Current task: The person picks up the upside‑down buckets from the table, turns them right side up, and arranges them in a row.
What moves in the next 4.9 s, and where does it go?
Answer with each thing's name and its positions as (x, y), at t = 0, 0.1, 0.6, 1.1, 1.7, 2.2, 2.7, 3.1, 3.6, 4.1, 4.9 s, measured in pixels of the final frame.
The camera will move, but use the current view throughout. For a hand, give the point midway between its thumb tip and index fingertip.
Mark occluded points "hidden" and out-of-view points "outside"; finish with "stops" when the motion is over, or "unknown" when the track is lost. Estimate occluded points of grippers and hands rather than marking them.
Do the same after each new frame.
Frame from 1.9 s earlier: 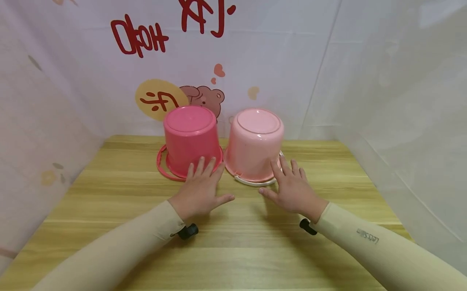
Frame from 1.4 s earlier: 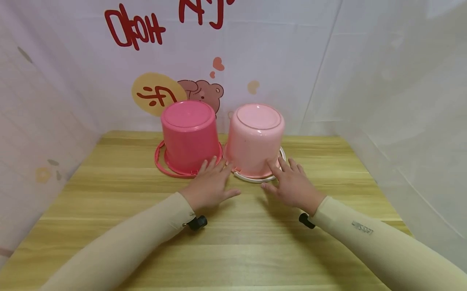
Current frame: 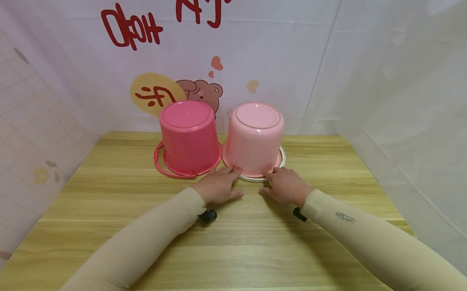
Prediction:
light pink bucket with white handle: (254, 141) (254, 141) (255, 143) (255, 144) (254, 141) (253, 139) (254, 137) (255, 135) (257, 131) stops
left hand: (244, 182) (245, 182) (246, 183) (246, 184) (244, 182) (242, 178) (242, 171) (242, 166) (240, 161) (241, 155) (246, 150)
right hand: (263, 184) (264, 186) (266, 188) (265, 188) (266, 181) (266, 177) (266, 173) (266, 168) (267, 165) (270, 161) (274, 157)

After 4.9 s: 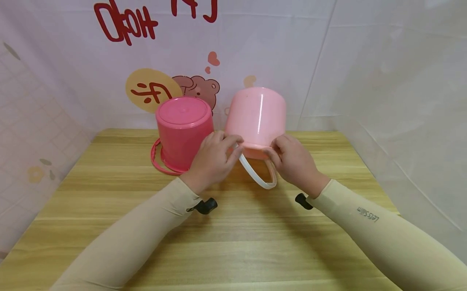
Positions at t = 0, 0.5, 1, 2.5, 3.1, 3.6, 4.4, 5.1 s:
light pink bucket with white handle: (256, 125) (256, 129) (256, 132) (252, 154) (251, 154) (253, 153) (256, 148) (255, 142)
left hand: (244, 146) (246, 141) (247, 136) (243, 131) (243, 125) (240, 122) (231, 124) (228, 116)
right hand: (271, 153) (272, 146) (264, 144) (266, 132) (267, 131) (270, 127) (281, 118) (286, 117)

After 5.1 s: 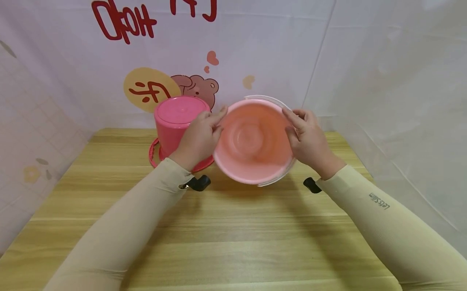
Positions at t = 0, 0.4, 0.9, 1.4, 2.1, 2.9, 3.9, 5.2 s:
light pink bucket with white handle: (254, 141) (254, 139) (256, 136) (255, 135) (256, 131) (257, 129) (258, 127) (260, 126)
left hand: (227, 116) (227, 114) (226, 122) (224, 119) (228, 122) (229, 121) (230, 125) (232, 126)
right hand: (285, 117) (288, 117) (291, 116) (289, 122) (293, 120) (293, 124) (285, 130) (288, 129)

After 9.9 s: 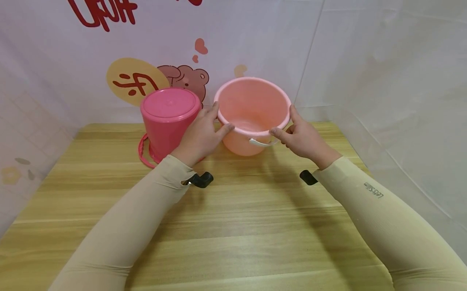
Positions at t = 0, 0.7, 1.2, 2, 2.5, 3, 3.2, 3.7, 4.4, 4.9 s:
right hand: (280, 114) (281, 112) (280, 110) (279, 107) (282, 105) (236, 140) (217, 154) (194, 164) (191, 174) (192, 174)

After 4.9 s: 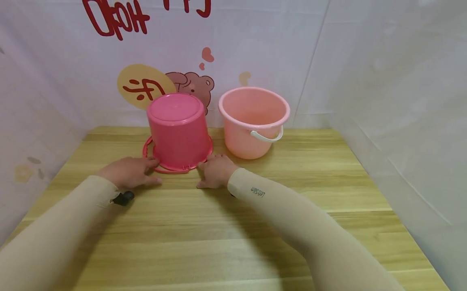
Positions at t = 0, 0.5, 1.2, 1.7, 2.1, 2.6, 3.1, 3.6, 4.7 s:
dark pink bucket: (179, 133) (179, 133) (179, 133) (176, 135) (178, 135) (178, 133) (176, 130) (178, 127) (176, 115)
left hand: (162, 171) (160, 176) (161, 179) (161, 179) (160, 178) (158, 175) (158, 169) (155, 166) (149, 127)
right hand: (196, 176) (196, 175) (197, 174) (198, 173) (199, 173) (198, 171) (196, 164) (196, 161) (196, 149)

